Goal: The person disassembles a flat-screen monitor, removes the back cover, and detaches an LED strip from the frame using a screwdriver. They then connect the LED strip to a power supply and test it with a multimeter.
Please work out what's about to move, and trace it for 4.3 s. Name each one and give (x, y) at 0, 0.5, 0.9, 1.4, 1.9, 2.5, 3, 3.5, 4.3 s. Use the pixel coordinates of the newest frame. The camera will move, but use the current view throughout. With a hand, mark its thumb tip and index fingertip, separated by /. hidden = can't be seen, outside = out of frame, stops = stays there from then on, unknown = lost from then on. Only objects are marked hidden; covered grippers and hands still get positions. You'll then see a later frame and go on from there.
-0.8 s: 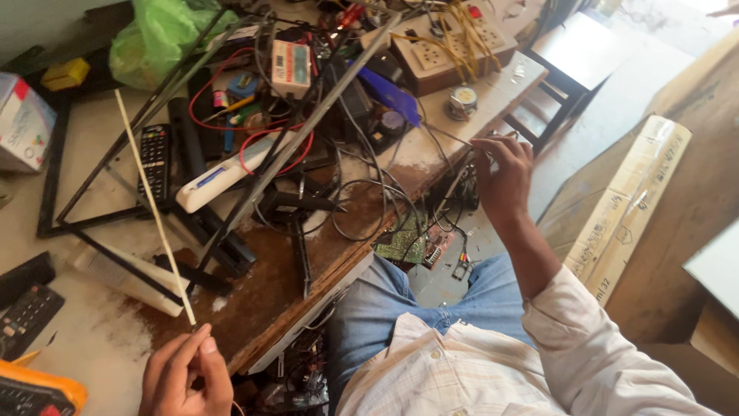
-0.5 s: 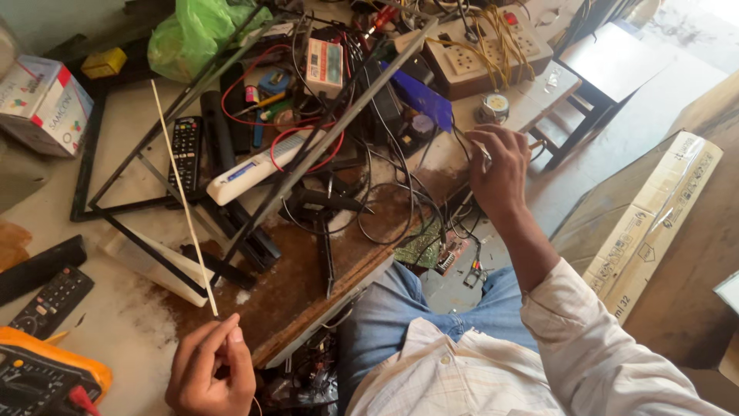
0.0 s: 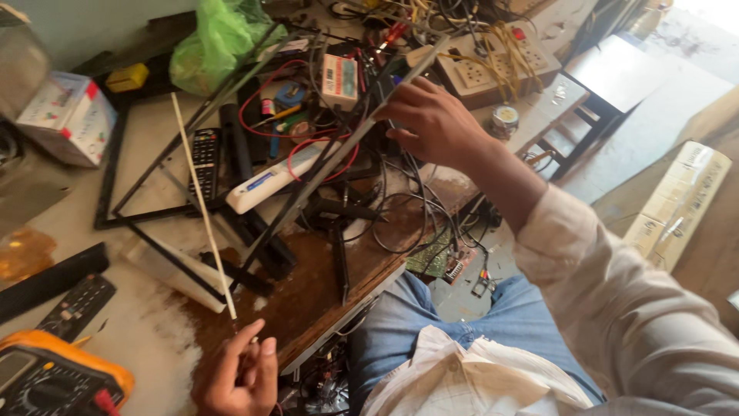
white LED tester box with leads: (339, 80) (339, 80) hidden hidden hidden (358, 45) (402, 87) (533, 129) (491, 271)
thin metal monitor frame: (341, 150) (296, 110) (247, 91) (305, 62) (281, 78) (211, 79) (249, 85) (305, 125) (292, 109)
thin white LED strip: (203, 206) (94, 176) stops
left hand: (267, 343)/(257, 326) (273, 342)/(269, 332) (272, 349)/(271, 341) unknown
right hand: (391, 135)/(374, 114) (320, 76)/(306, 58) (262, 71)/(273, 49) (339, 137)/(314, 79) (331, 118)/(283, 50) (337, 98)/(240, 58) (416, 111)/(364, 94) (572, 189)/(568, 161) (518, 323)/(524, 308)

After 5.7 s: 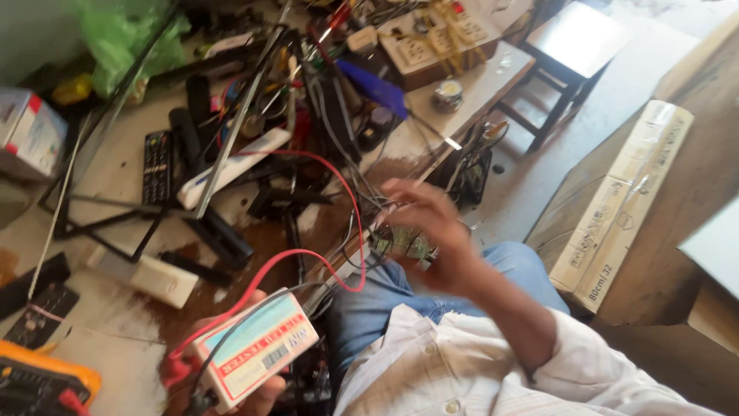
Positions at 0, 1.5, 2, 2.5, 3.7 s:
white LED tester box with leads: (256, 349) (230, 378) (202, 396) outside (304, 363)
left hand: (281, 365)/(249, 305) (235, 400)/(206, 333) outside/(205, 331) outside/(230, 349) (306, 394)/(270, 315)
right hand: (394, 254)/(387, 224) (378, 128)/(370, 109) (419, 200)/(397, 182) (379, 302)/(363, 271) (483, 223)/(467, 202)

